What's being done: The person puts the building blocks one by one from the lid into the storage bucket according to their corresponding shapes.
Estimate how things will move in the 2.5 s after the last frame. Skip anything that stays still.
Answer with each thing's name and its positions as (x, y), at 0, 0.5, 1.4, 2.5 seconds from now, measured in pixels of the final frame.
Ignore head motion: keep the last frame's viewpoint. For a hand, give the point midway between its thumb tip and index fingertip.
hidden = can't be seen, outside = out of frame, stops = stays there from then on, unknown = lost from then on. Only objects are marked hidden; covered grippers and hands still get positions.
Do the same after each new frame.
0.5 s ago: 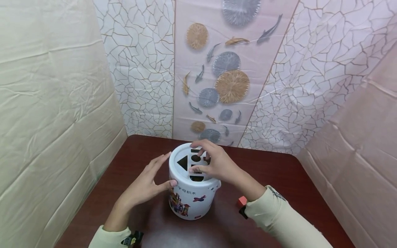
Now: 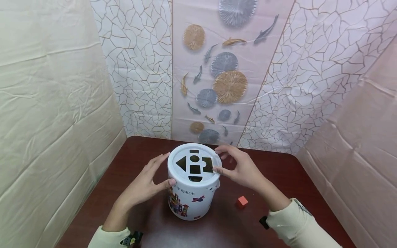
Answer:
red cube block: (242, 202) (242, 202) (242, 202) (240, 173)
right hand: (218, 160) (235, 168) (245, 198) (245, 174)

